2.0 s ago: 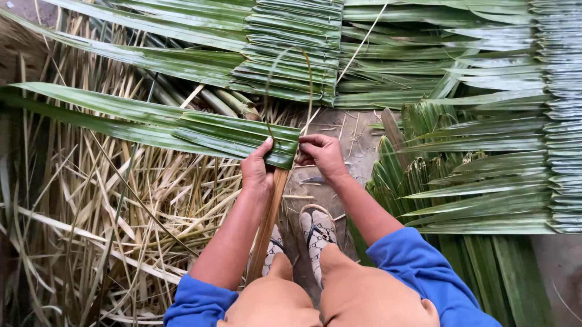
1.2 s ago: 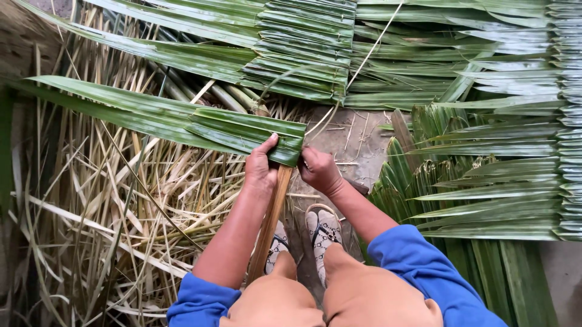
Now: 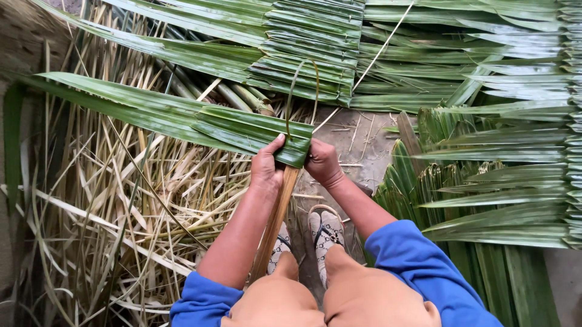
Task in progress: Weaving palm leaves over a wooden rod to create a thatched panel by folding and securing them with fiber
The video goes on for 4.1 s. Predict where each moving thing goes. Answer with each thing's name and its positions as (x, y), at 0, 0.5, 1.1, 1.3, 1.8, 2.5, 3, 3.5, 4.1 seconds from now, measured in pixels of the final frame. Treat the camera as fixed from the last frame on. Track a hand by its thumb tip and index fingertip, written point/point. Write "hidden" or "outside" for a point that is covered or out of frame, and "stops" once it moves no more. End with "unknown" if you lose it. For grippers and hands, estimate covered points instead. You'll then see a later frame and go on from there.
wooden rod: (276, 220) (276, 221) (276, 222) (277, 222) (278, 224) (287, 227) (288, 229) stops
stitched folded palm leaves: (216, 126) (216, 127) (216, 128) (219, 128) (217, 131) (222, 136) (223, 138) (221, 142) (220, 143)
thin fiber strip: (315, 67) (318, 67) (319, 68) (325, 71) (313, 73) (334, 95) (352, 99) (350, 100) (354, 91)
left hand: (282, 134)/(279, 139) (282, 134)/(279, 139) (283, 134)/(279, 141) (284, 136)/(280, 141) (284, 137)/(280, 144) (294, 144)/(287, 148) (297, 147)/(288, 150) (297, 154)/(290, 156) (297, 153)/(290, 157)
right hand: (296, 149)/(302, 151) (294, 147)/(299, 150) (295, 150)/(300, 153) (294, 151)/(299, 154) (296, 157)/(298, 157) (316, 131)/(317, 135) (303, 145)/(306, 144) (297, 155)/(297, 162) (300, 155)/(304, 155)

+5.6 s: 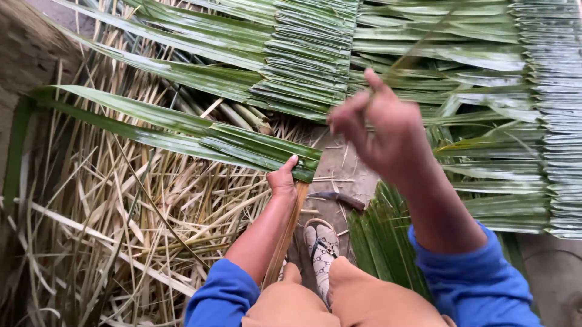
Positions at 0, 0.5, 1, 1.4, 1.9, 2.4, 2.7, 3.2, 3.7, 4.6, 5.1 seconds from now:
thin fiber strip: (400, 64) (315, 76) (326, 84) (309, 121) (292, 147) (276, 156) (274, 142) (287, 138) (314, 134) (283, 185) (316, 128)
right hand: (332, 120)/(343, 123) (300, 161)/(304, 158) (381, 110)/(378, 100) (315, 111)/(308, 98) (279, 146)/(285, 146) (277, 149)/(282, 148) (298, 148)/(292, 146) (299, 164)/(299, 163) (288, 226)/(276, 187) (292, 171)/(291, 166) (271, 203)/(268, 174)

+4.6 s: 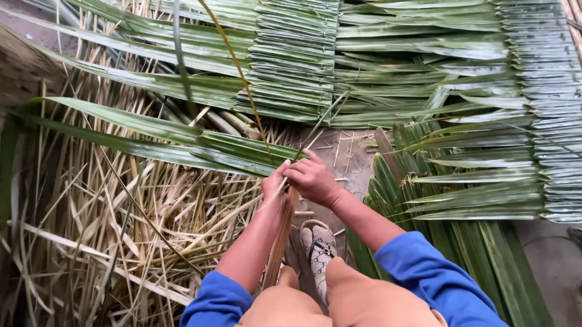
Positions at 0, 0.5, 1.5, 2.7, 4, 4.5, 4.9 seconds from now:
wooden rod: (283, 236) (280, 236) (280, 233) (279, 215) (276, 234) (285, 221) (289, 200)
stitched folded palm leaves: (214, 152) (213, 147) (209, 148) (210, 149) (205, 151) (213, 134) (225, 96)
thin fiber strip: (277, 191) (306, 133) (296, 148) (286, 190) (287, 141) stops
left hand: (288, 161)/(285, 170) (286, 159)/(282, 167) (282, 159)/(279, 170) (284, 154)/(275, 166) (279, 152)/(274, 168) (293, 210)/(285, 205) (300, 173)/(287, 163)
right hand: (286, 177)/(285, 172) (266, 209)/(261, 180) (283, 197)/(284, 190) (263, 248)/(279, 246) (286, 154)/(291, 150) (387, 182)/(386, 180) (385, 237)/(388, 226)

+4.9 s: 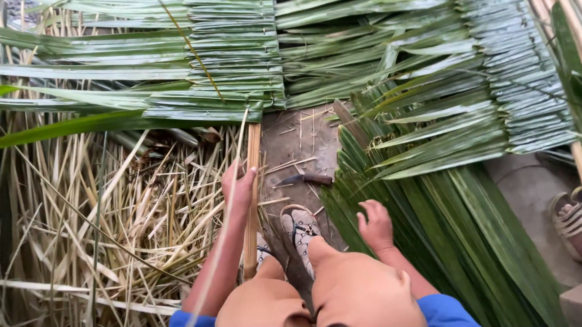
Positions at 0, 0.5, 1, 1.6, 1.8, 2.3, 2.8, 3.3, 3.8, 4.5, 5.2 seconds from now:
bunch of long dark green palm leaves: (356, 218) (356, 218) (336, 201) (319, 209) (318, 206) (316, 211) (320, 209) (315, 209) (316, 209) (315, 209) (321, 207)
left hand: (256, 171)/(243, 163) (280, 186)/(280, 175) (315, 193)/(313, 183) (304, 199)/(299, 186) (305, 194)/(305, 183) (303, 194)/(297, 188) (304, 194)/(300, 187) (308, 198)/(302, 190) (310, 196)/(301, 188) (309, 198)/(301, 191) (296, 185)/(286, 182)
right hand: (359, 215)/(360, 203) (365, 216)/(378, 197) (341, 215)/(346, 197) (379, 204)/(379, 197) (410, 215)/(422, 203) (398, 206)/(399, 199) (327, 209)/(328, 198) (323, 213)/(325, 203) (324, 214)/(326, 204) (321, 213)/(324, 204) (330, 226)/(334, 210)

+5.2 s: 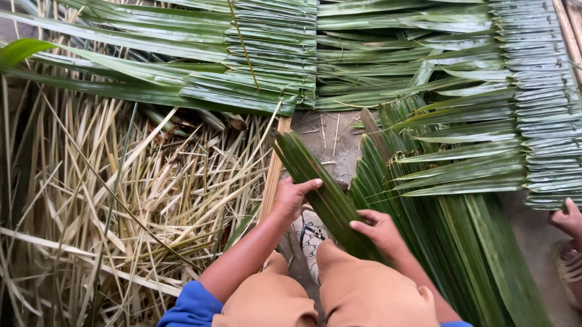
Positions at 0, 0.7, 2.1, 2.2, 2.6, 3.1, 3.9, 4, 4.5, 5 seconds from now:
bunch of long dark green palm leaves: (338, 209) (299, 144) (296, 137) (295, 138) (297, 139) (294, 138) stops
left hand: (323, 181)/(312, 178) (230, 135)/(225, 140) (229, 122)/(220, 130) (235, 124)/(226, 132) (270, 134)/(263, 143) (274, 134)/(268, 138) (275, 130)/(268, 137) (277, 131)/(269, 139) (275, 127)/(269, 136) (278, 132)/(270, 138)
right hand: (349, 228)/(354, 213) (308, 140)/(303, 127) (306, 135)/(303, 122) (305, 135)/(302, 122) (306, 136)/(303, 124) (306, 135)/(302, 122) (306, 133)/(300, 122) (305, 132)/(297, 120) (305, 134)/(294, 123) (303, 133)/(295, 131)

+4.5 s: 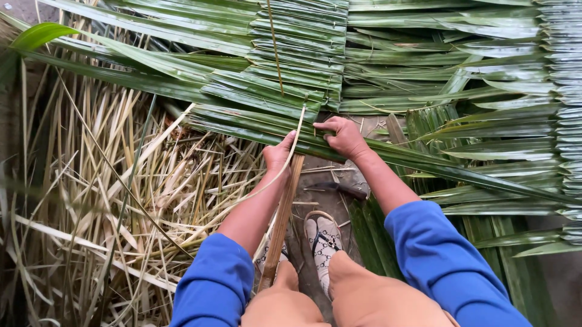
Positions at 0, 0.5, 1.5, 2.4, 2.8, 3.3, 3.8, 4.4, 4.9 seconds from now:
stitched folded palm leaves: (223, 88) (223, 88) (217, 78) (217, 79) (215, 78) (223, 88) (217, 89) (212, 84) (217, 82)
bunch of long dark green palm leaves: (312, 141) (311, 142) (299, 142) (278, 137) (248, 126) (247, 131) (246, 157) (241, 139) (243, 125)
left hand: (296, 130)/(288, 137) (297, 134)/(287, 140) (294, 134)/(284, 143) (268, 126)/(264, 128) (223, 119)/(214, 127) (229, 121)/(226, 126) (225, 162)/(226, 170) (218, 133)/(217, 143) (224, 115)/(217, 127)
right hand: (325, 138)/(315, 127) (323, 138)/(315, 134) (304, 134)/(306, 133) (300, 131)/(302, 127) (300, 133)/(301, 130) (294, 131)/(298, 129) (297, 153)/(302, 147) (285, 164)/(289, 157) (289, 163)/(293, 158)

